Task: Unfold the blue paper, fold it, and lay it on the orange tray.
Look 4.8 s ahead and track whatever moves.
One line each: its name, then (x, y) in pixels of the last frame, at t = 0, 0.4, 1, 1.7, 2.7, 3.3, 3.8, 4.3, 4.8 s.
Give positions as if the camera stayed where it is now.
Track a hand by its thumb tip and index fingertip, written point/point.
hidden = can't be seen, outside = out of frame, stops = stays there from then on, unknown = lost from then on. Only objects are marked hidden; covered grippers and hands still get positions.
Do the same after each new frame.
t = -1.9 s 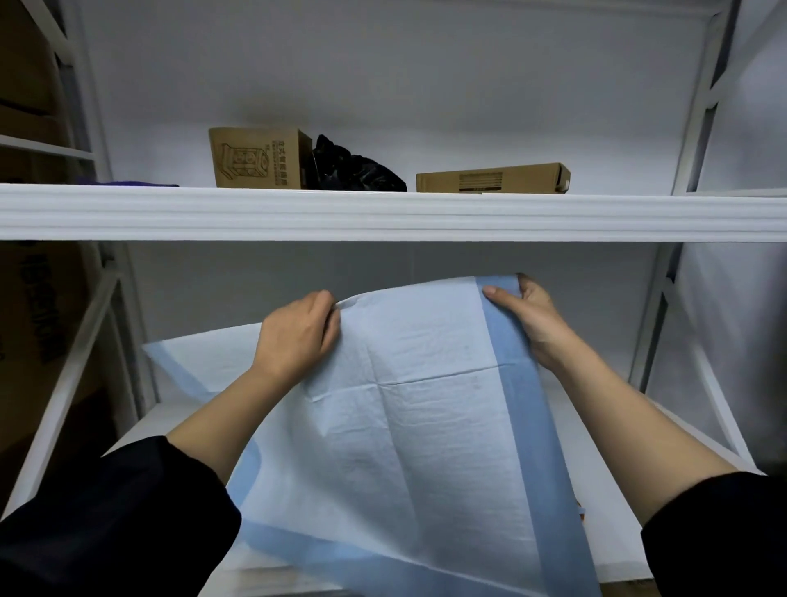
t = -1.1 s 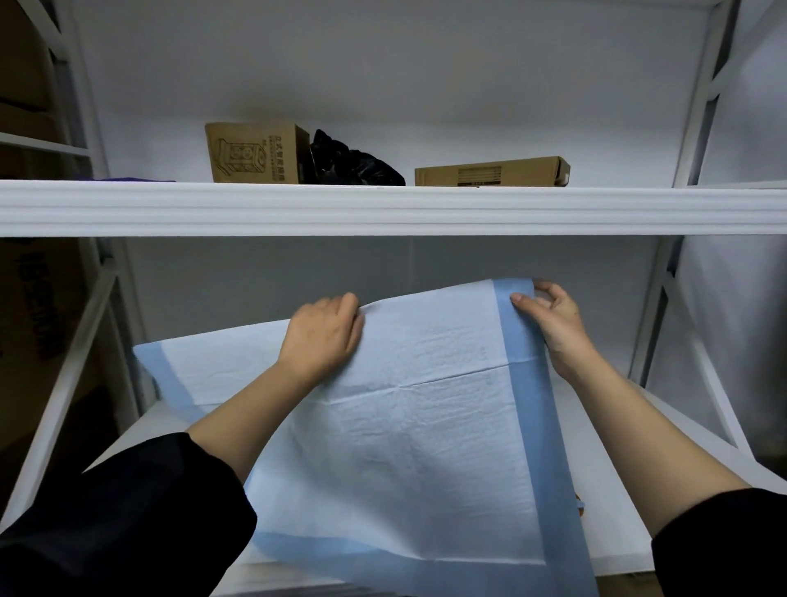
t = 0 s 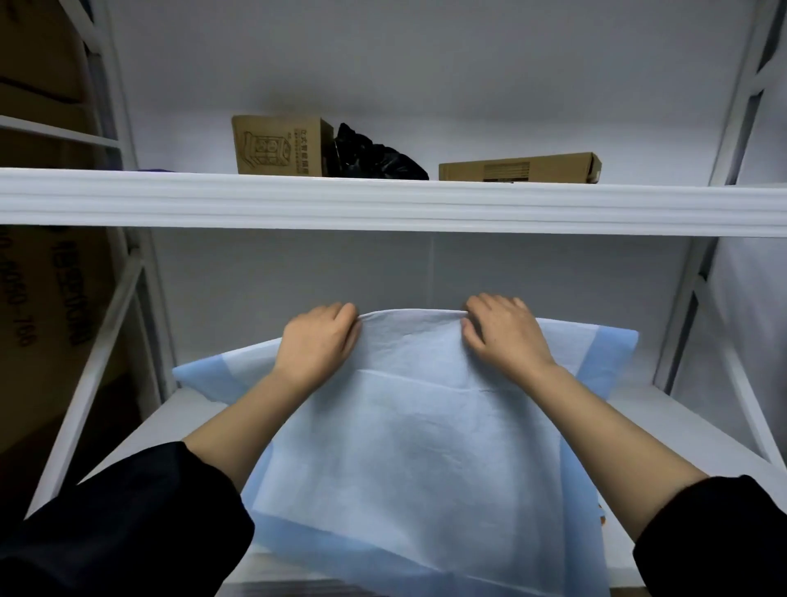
blue-bordered paper pad: (418, 443) (407, 458) (408, 456) (401, 454) (420, 470) (424, 478) (417, 454) stops
left hand: (355, 316)/(342, 325) (377, 316)/(359, 324) (297, 308)/(263, 326) (370, 322)/(362, 324) (338, 322)/(346, 321) (336, 335)/(337, 338) (332, 340)/(342, 338) (356, 361)/(354, 335) (382, 392)/(367, 363)
right hand: (466, 316)/(475, 321) (417, 316)/(431, 327) (411, 309)/(431, 322) (395, 306)/(412, 316) (458, 348)/(471, 338) (519, 348)/(504, 346) (495, 339)/(483, 332) (482, 348)/(472, 336) (460, 388)/(461, 364)

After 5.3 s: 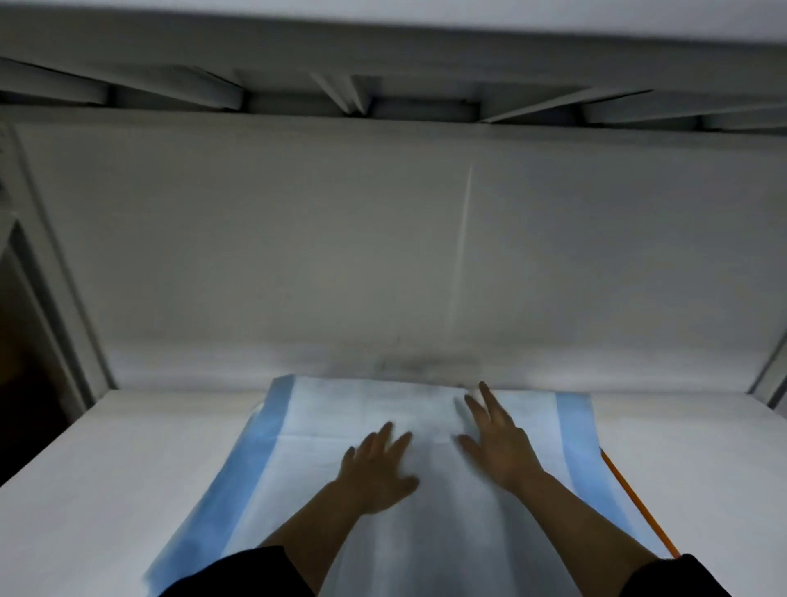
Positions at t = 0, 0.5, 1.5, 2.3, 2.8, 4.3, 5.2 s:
blue-bordered paper pad: (424, 499) (418, 514) (420, 578) (409, 592) (415, 574) (414, 584) (409, 590)
left hand: (417, 473)/(406, 424) (360, 510)/(340, 484) outside (145, 543)/(148, 565) (164, 575)/(154, 580) (152, 517)/(146, 531) outside
right hand: (454, 430)/(464, 390) (478, 492)/(495, 477) outside outside (245, 575)/outside (249, 479)/(272, 494) outside

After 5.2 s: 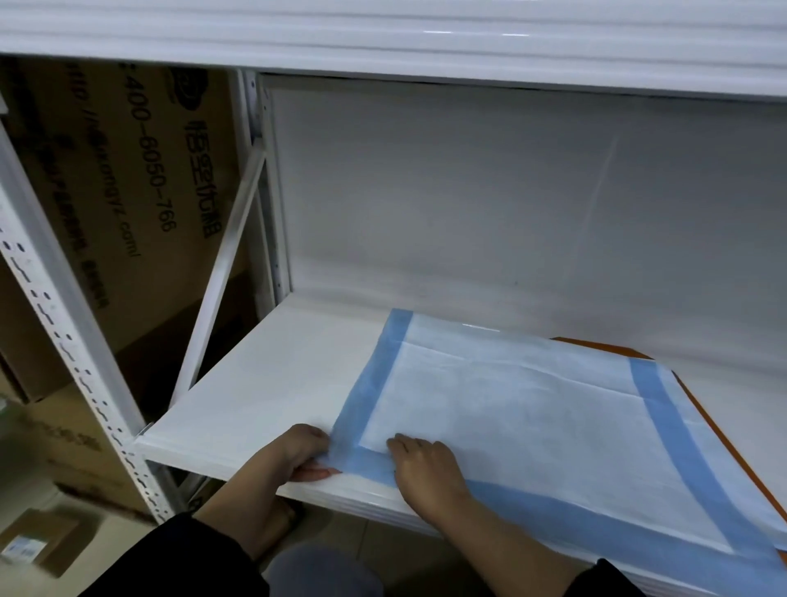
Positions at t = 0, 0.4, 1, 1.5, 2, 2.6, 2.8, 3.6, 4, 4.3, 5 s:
blue-bordered paper pad: (535, 425) (536, 426) (537, 429) (532, 428) (528, 425) (534, 427) (532, 428) (531, 434) (533, 436) (533, 436) (536, 443)
left hand: (336, 455)/(337, 452) (341, 451)/(335, 451) (327, 437)/(329, 453) (457, 451)/(466, 425) (609, 528)/(607, 478) (618, 524)/(639, 483) (626, 539)/(653, 498) (661, 588)/(674, 521) (667, 559)/(675, 494) (664, 571)/(665, 503) (691, 581)/(674, 524)
right hand: (408, 496)/(395, 475) (411, 496)/(401, 471) (397, 492)/(393, 469) (499, 517)/(493, 500) (619, 495)/(631, 507) outside (754, 545)/(771, 573) outside outside outside outside/(786, 566)

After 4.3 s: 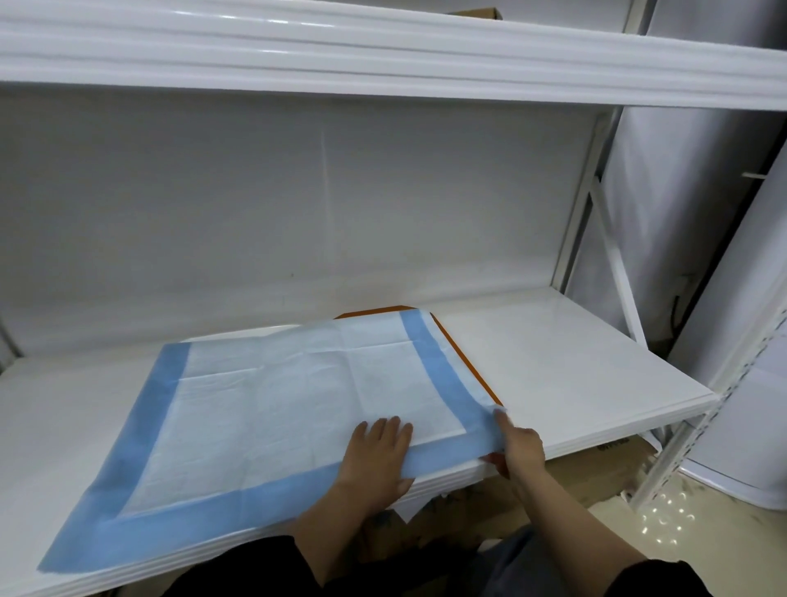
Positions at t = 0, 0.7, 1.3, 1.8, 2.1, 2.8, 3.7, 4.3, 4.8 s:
blue-bordered paper pad: (299, 414) (302, 419) (297, 417) (296, 414) (288, 417) (205, 443) (211, 436) (235, 419) (240, 408)
left hand: (409, 476)/(406, 422) (423, 474)/(414, 435) (409, 470)/(380, 448) (369, 443)/(348, 420) (354, 439)/(346, 444) (139, 315)/(190, 337) (120, 479)/(101, 464) (187, 414)/(181, 392) (193, 399)/(191, 379)
right hand: (496, 409)/(497, 433) (483, 416)/(484, 429) (483, 409)/(478, 421) (482, 376)/(471, 389) (421, 324)/(408, 333) (180, 354)/(164, 364) (215, 445)/(236, 416) (262, 388)/(277, 371) (280, 364)/(297, 340)

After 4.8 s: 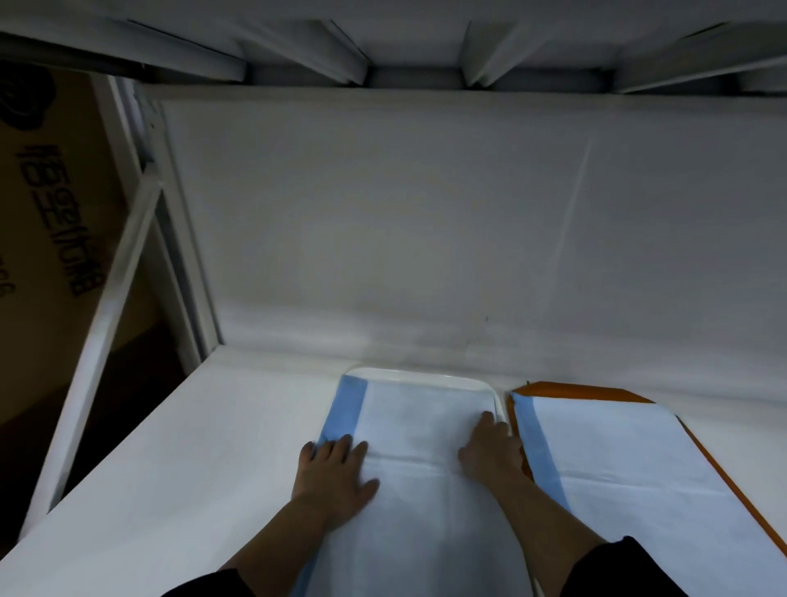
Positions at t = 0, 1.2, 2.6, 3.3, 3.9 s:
blue-bordered paper pad: (418, 492) (429, 478) (511, 588) (449, 540) (417, 502)
left hand: (378, 477)/(367, 431) (383, 465)/(371, 427) (339, 346)/(323, 354) (336, 351)/(338, 346) (320, 349)/(325, 324)
right hand: (468, 442)/(489, 411) (472, 398)/(478, 384) (531, 317)/(521, 315) (512, 318)/(506, 314) (489, 392)/(486, 386)

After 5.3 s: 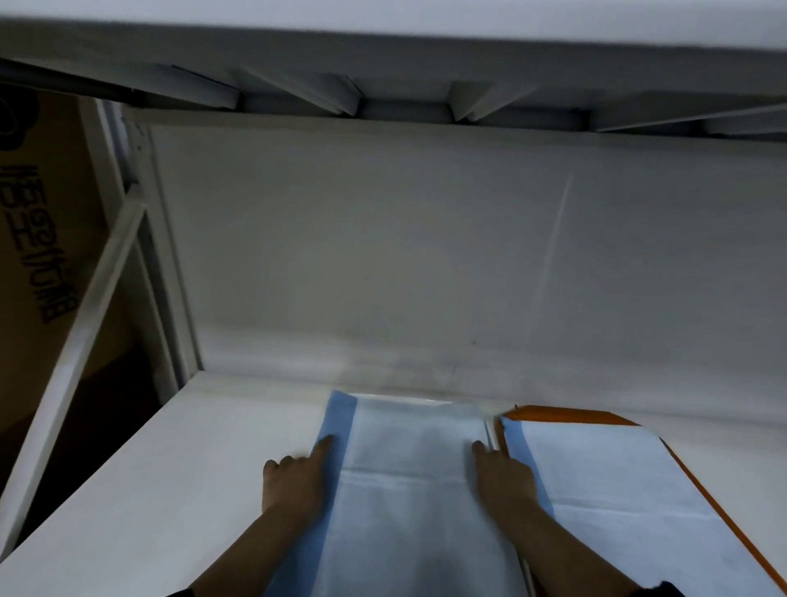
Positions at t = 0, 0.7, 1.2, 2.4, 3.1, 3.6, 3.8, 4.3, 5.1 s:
left hand: (311, 466)/(329, 422) (394, 500)/(384, 491) (392, 456)/(381, 449) (364, 455)/(344, 447) (377, 534)/(369, 474) outside/(409, 553) outside/(380, 588) outside outside
right hand: (490, 457)/(479, 437) (404, 505)/(408, 505) (407, 436)/(411, 417) (434, 439)/(445, 421) (441, 521)/(449, 478) (413, 593)/(414, 545) outside/(440, 570) outside outside

